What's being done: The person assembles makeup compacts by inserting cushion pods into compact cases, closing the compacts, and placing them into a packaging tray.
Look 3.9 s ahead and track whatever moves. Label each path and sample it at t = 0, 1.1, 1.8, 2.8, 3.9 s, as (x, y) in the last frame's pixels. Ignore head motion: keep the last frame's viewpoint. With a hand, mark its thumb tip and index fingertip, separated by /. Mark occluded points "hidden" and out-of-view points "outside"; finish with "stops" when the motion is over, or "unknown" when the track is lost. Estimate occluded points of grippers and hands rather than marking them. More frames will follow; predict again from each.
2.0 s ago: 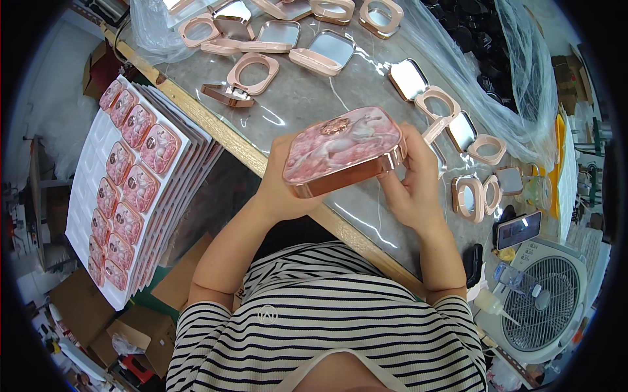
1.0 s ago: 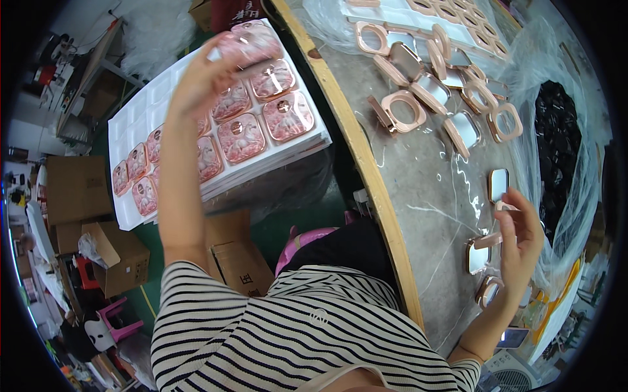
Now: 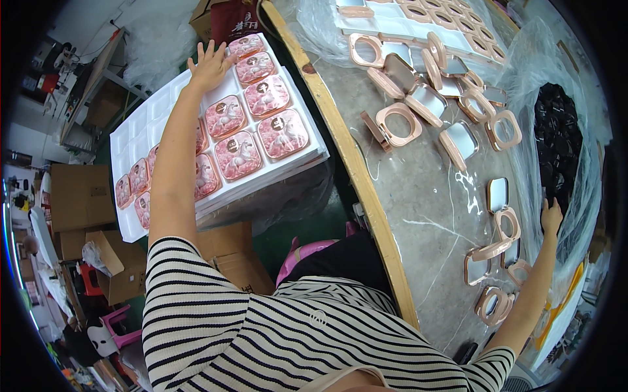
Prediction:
pink unicorn compact case: (392, 126) (382, 123) (385, 134) (469, 200) (485, 224)
round black cushion pod: hidden (556, 207) (499, 241) (496, 247) (476, 239)
left hand: (235, 58)/(223, 42) (381, 154)/(370, 146) (390, 177)/(367, 146) (452, 252)/(466, 185) (462, 246)/(484, 215)
right hand: (548, 200)/(557, 197) (550, 205)/(557, 206) (501, 258)/(511, 218) (508, 257)/(523, 239) (492, 237)/(505, 218)

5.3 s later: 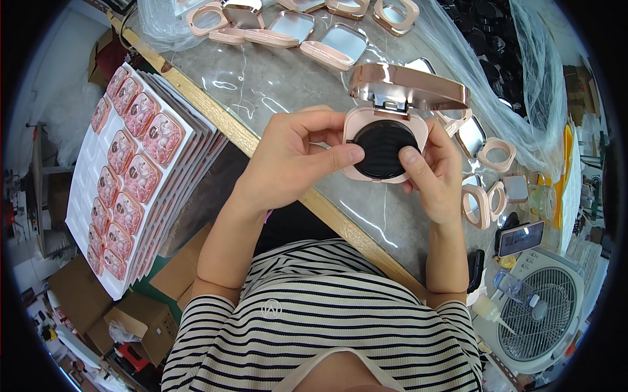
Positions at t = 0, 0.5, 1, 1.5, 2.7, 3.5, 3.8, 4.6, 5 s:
pink unicorn compact case: (391, 129) (395, 127) (382, 130) (370, 159) (383, 184) (391, 193) (380, 134) (294, 126) (152, 115)
round black cushion pod: (385, 149) (392, 148) (375, 149) hidden (384, 166) hidden hidden hidden hidden
left hand: (358, 155)/(364, 128) (366, 156)/(367, 128) (365, 152)/(351, 133) (366, 166)/(366, 122) (353, 168)/(355, 157) (375, 164)/(374, 130) (350, 140)/(351, 111) (260, 130)/(291, 110) (150, 132)/(152, 106)
right hand: (403, 151)/(405, 143) (408, 147)/(409, 136) (388, 147)/(392, 129) (388, 155)/(398, 134) (405, 180)/(421, 184) (387, 159)/(406, 135) (374, 168)/(388, 127) (337, 131)/(332, 94) (459, 77)/(457, 50)

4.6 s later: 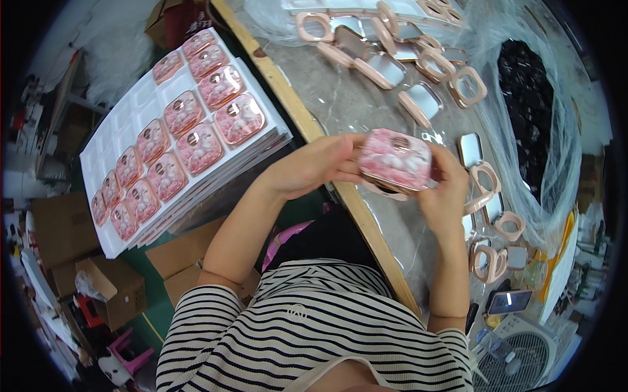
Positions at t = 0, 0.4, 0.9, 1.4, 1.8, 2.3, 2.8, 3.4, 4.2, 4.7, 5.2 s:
pink unicorn compact case: (394, 162) (260, 95) (170, 88) (185, 85) stops
pink unicorn compact case: (420, 104) (420, 104) (420, 104) (420, 104) (413, 109) (440, 147) (451, 153) (451, 153) (457, 160) stops
round black cushion pod: hidden hidden hidden hidden (521, 156) (524, 144) (484, 176) (458, 179) stops
left hand: (366, 155)/(381, 146) (238, 109)/(240, 85) (160, 92)/(153, 90) (390, 87)/(376, 112) (395, 102)/(391, 115) (425, 175)/(419, 148) (435, 183)/(432, 136) (438, 180)/(433, 140) (437, 192)/(438, 137) (435, 189)/(442, 141) (435, 186)/(443, 135)
right hand: (408, 175)/(415, 144) (499, 156)/(504, 134) (518, 157)/(522, 155) (516, 156)/(517, 157) (515, 149)/(516, 155) (534, 151)/(531, 149) (493, 192)/(507, 160) (468, 195)/(483, 161) (471, 181)/(476, 164) stops

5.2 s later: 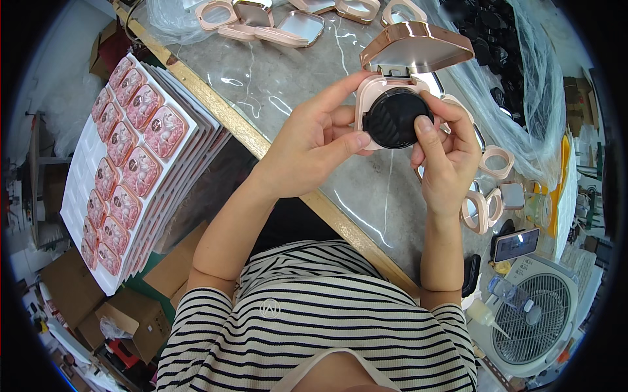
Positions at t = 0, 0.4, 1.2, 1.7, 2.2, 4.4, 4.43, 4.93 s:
pink unicorn compact case: (397, 96) (398, 96) (398, 99) (404, 105) (405, 110) (300, 98) (302, 100) (377, 121)
round black cushion pod: (397, 119) (399, 119) (396, 122) (397, 125) (396, 129) (297, 105) (298, 106) (358, 127)
left hand: (369, 138)/(368, 74) (370, 135)/(368, 76) (366, 129)/(371, 78) (368, 130)/(378, 85) (379, 132)/(372, 114) (307, 123)/(312, 111) (308, 122)/(313, 111) (363, 149)/(369, 137)
right hand: (420, 119)/(422, 98) (422, 120)/(425, 97) (419, 123)/(412, 107) (414, 127)/(415, 123) (409, 131)/(417, 127) (512, 230)/(528, 262) (512, 230)/(529, 262) (512, 199)/(528, 194)

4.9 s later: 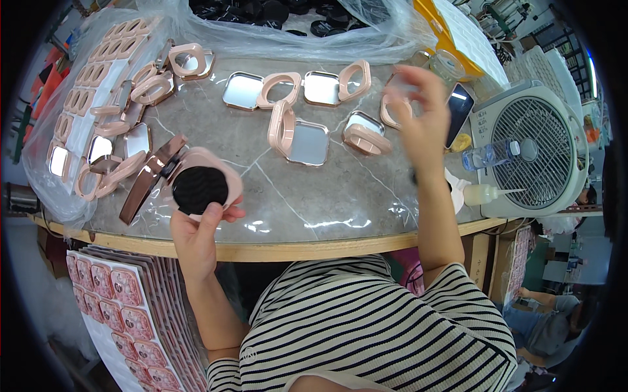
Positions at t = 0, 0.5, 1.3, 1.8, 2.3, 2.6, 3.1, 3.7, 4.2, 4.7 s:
pink unicorn compact case: (192, 183) (194, 159) (208, 198) (210, 212) (225, 223) (240, 185) (197, 164) (186, 209) (112, 299) (109, 332)
round black cushion pod: (200, 190) (219, 154) (218, 176) (222, 180) (220, 184) (222, 174) (225, 160) (224, 173) hidden hidden
left hand: (215, 201)/(218, 185) (217, 173)/(205, 158) (216, 184)/(180, 179) (221, 192)/(184, 185) (210, 201)/(189, 189) (217, 197)/(198, 184) (218, 172)/(207, 174) (207, 215)/(206, 182) (114, 311)/(107, 294) (100, 332)/(105, 330)
right hand: (387, 98)/(402, 77) (235, 157)/(235, 138) (240, 161)/(234, 142) (244, 172)/(243, 163) (242, 180)/(235, 164) (250, 184)/(239, 156) (230, 154)/(226, 136) (239, 163)/(230, 143) (210, 239)/(186, 211) (241, 204)/(218, 183)

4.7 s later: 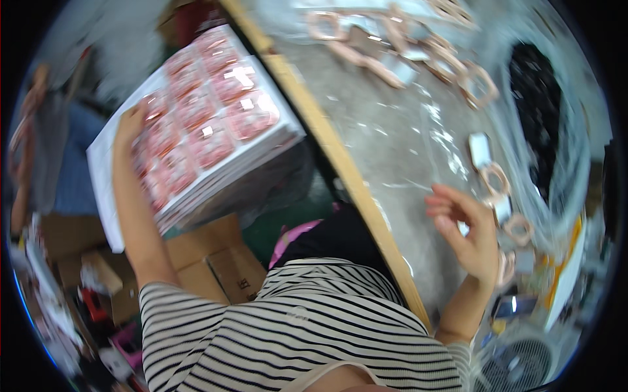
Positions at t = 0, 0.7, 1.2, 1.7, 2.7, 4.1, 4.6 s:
pink unicorn compact case: (152, 108) (172, 101) stops
pink unicorn compact case: (391, 71) (391, 71) (391, 71) (391, 71) (471, 152) (472, 162) (467, 174)
round black cushion pod: hidden hidden (550, 158) (515, 200) (471, 177) (463, 177) (457, 183)
left hand: (149, 99)/(152, 102) (439, 195)/(428, 182) (470, 213)/(466, 191) (437, 102)/(424, 114) (449, 169)/(456, 131) (448, 172)/(452, 146) (446, 183)/(447, 156)
right hand: (445, 217)/(445, 187) (519, 163)/(523, 166) (553, 159)/(556, 152) (532, 203)/(537, 188) (493, 175)/(492, 167) (483, 183)/(477, 174) (462, 189)/(475, 181)

